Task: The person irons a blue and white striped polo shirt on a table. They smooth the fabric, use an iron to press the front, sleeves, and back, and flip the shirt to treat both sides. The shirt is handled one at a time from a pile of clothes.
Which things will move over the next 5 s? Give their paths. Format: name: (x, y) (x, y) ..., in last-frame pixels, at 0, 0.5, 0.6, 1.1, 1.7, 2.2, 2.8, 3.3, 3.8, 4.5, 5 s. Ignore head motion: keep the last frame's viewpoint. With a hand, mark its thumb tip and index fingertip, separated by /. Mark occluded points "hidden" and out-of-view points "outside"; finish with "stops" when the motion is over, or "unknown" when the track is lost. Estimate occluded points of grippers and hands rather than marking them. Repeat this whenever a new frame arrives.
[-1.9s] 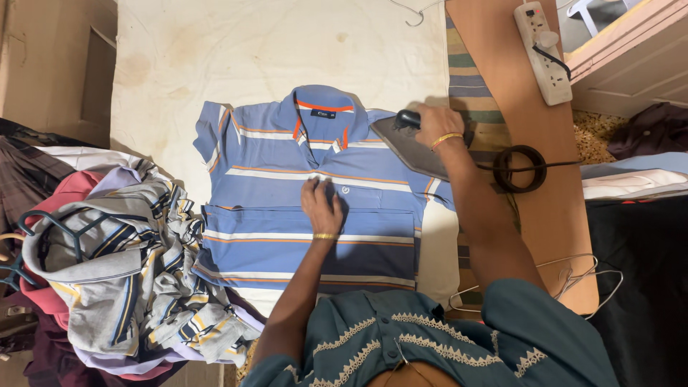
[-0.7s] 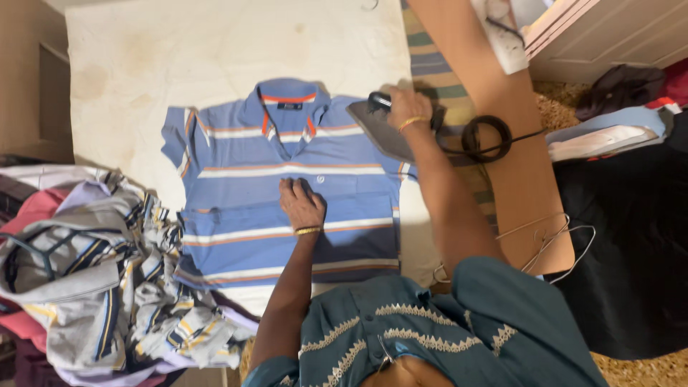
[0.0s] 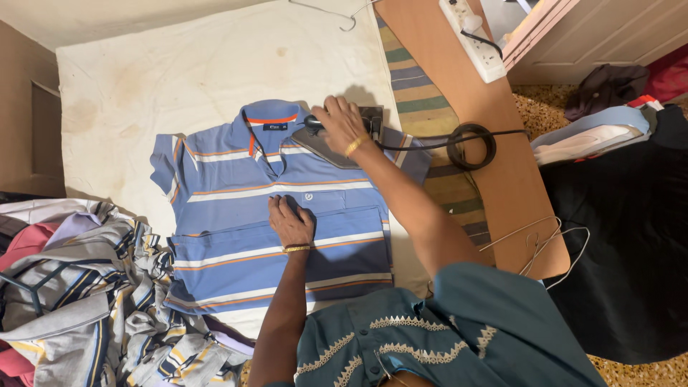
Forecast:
dark metal iron with black handle: (339, 135) (340, 132) (340, 132) (340, 132) (340, 132) (334, 137) (363, 146) (397, 158) (394, 152) (379, 128) (376, 145)
right hand: (327, 132)/(319, 115) (434, 155)/(434, 152) (427, 153)/(428, 148) (424, 151)/(427, 150) (412, 166)/(416, 159) (324, 133)/(327, 118) (356, 135)/(353, 125) (397, 148)/(399, 135) (392, 141)/(387, 125) (375, 117)/(376, 104) (371, 140)/(363, 131)

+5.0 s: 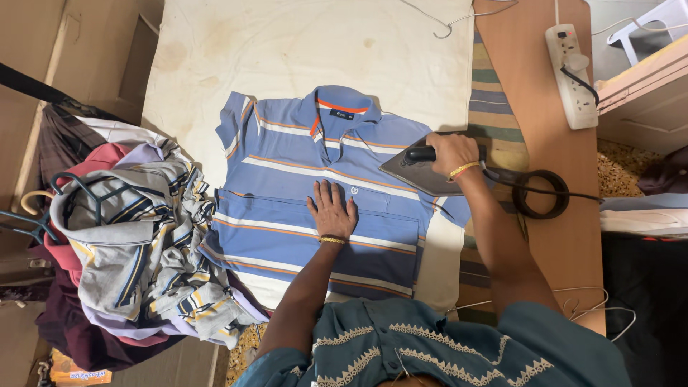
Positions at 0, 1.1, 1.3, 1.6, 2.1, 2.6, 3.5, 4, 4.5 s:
dark metal iron with black handle: (435, 163) (438, 97) (427, 90) (418, 82) (416, 90) (416, 90) (416, 90) (417, 91) (423, 99)
left hand: (350, 201)/(332, 184) (350, 199)/(334, 183) (349, 200)/(333, 183) (349, 198)/(333, 183) (349, 206)/(341, 189) (389, 263)/(388, 235) (406, 230)/(397, 193) (424, 207)/(429, 191) (355, 237)/(356, 238)
right hand: (436, 157)/(430, 147) (437, 79)/(442, 66) (425, 69)/(429, 57) (418, 61)/(418, 48) (375, 122)/(376, 120) (438, 212)/(443, 195) (402, 181)/(400, 177) (419, 75)/(424, 60) (427, 85)/(429, 74)

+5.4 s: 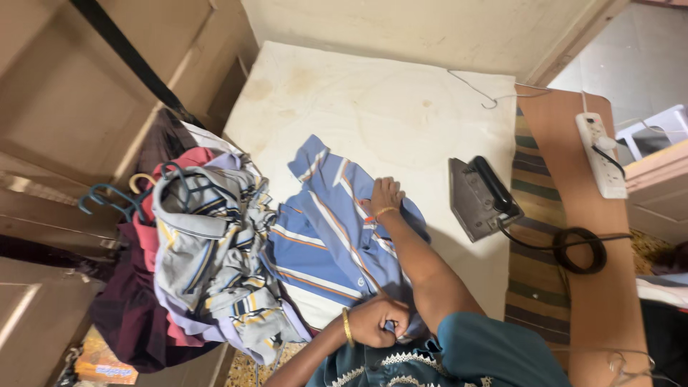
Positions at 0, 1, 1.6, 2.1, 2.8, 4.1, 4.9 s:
blue striped polo shirt: (342, 236) (322, 121) (333, 160) (331, 172) (333, 186) (331, 176) (327, 178)
left hand: (390, 333)/(394, 332) (194, 118)/(186, 118) (303, 248)/(291, 254) (265, 233)/(257, 238) (284, 238)/(266, 244) (266, 239)/(257, 252) (264, 249)/(253, 246)
right hand: (364, 198)/(379, 182) (365, 180)/(380, 162) (360, 246)/(347, 234) (376, 265)/(369, 263) (344, 271)/(339, 269) (299, 210)/(302, 206) (295, 213)/(295, 201)

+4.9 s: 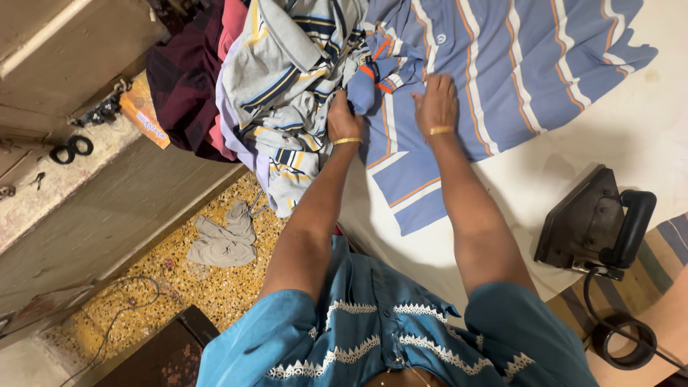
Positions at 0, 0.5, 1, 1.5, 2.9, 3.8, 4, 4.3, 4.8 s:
blue striped polo shirt: (484, 86) (477, 90) (483, 97) (477, 93) (483, 73) (491, 64) (486, 62) (482, 70) (502, 59)
dark metal iron with black handle: (593, 225) (593, 225) (593, 225) (600, 223) (431, 208) (410, 135) (397, 152) (396, 183) (441, 218)
left hand: (354, 111)/(346, 99) (355, 115)/(338, 92) (382, 158)/(373, 131) (423, 242)/(438, 229) (365, 101)/(351, 98) (342, 91)/(329, 83) (336, 96)/(324, 86) (354, 97)/(351, 89) (401, 148)/(405, 127)
right hand: (414, 98)/(426, 84) (396, 224)/(404, 211) (485, 198)/(498, 196) (622, 203)/(664, 207) (415, 196)/(444, 180) (399, 104)/(424, 94) (387, 126)/(409, 115) (384, 167)/(404, 156) (434, 202)/(458, 193)

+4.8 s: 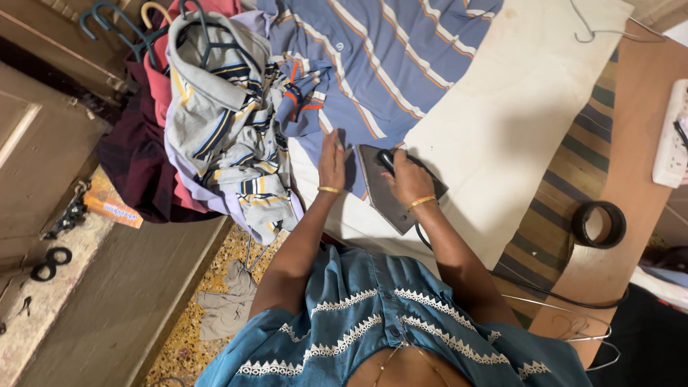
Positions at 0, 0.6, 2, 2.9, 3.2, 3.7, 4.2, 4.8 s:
dark metal iron with black handle: (399, 186) (485, 203) (535, 217) (635, 242) (631, 245) (625, 246) stops
left hand: (340, 148)/(336, 131) (376, 176)/(377, 152) (574, 223)/(543, 194) (682, 272)/(669, 228) outside (492, 194)/(498, 183) (491, 197)/(500, 187) (639, 268)/(653, 245)
right hand: (384, 174)/(398, 158) (480, 186)/(501, 182) (541, 204)/(535, 206) (667, 241)/(651, 235) (664, 238)/(661, 242) (664, 228)/(668, 237) (655, 224)/(673, 239) (643, 231)/(663, 246)

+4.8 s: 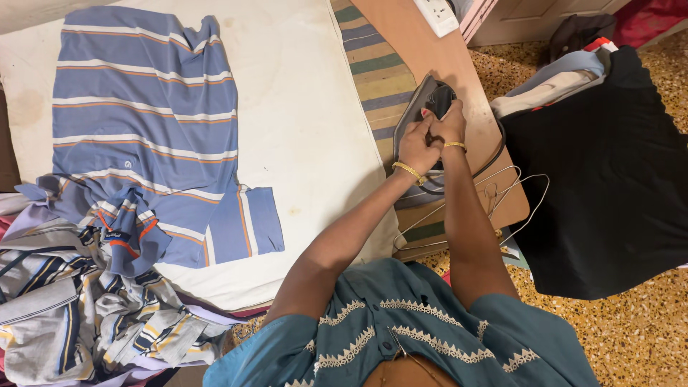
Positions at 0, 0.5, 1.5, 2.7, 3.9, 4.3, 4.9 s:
blue striped polo shirt: (147, 145) (147, 145) (158, 166) (265, 219) (235, 66) (222, 74) (241, 121)
dark metal iron with black handle: (427, 124) (414, 137) stops
left hand: (438, 142)/(432, 118) (359, 182)/(359, 163) (230, 233)/(223, 221) outside (175, 167)/(163, 159) (134, 164)/(130, 169) (171, 225)/(156, 224)
right hand: (424, 110)/(448, 105) (409, 122)/(433, 104) (226, 236)/(209, 220) (412, 171)/(408, 159) (328, 115)/(339, 104) (327, 96)/(332, 100) (337, 160)/(346, 156)

